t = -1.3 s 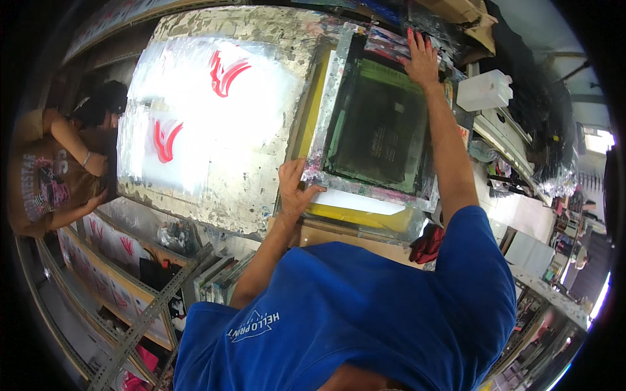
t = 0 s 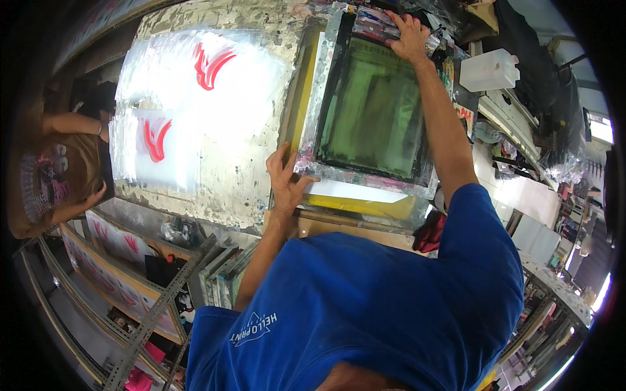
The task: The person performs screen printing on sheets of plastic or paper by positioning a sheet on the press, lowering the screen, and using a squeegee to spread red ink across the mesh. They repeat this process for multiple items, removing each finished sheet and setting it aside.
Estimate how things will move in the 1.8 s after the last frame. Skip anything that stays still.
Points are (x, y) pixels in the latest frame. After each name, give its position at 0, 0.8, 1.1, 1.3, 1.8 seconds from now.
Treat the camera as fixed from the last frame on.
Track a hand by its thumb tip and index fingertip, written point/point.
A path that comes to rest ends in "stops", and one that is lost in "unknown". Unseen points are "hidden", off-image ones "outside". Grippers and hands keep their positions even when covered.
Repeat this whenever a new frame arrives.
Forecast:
metal-framed printing screen: (372, 106) (399, 101) (415, 84) (423, 92) (429, 73)
white sheet with black PRATAMA print: (356, 192) (356, 192) (356, 192) (364, 152) (336, 184)
left hand: (315, 177)/(297, 149) (322, 125)/(286, 87) (330, 131)/(285, 112) (324, 144)/(282, 127) (286, 180)/(264, 170)
right hand: (389, 40)/(388, 12) (450, 164)/(461, 128) (473, 137)/(485, 106) (473, 132)/(487, 101) (458, 112)/(467, 78)

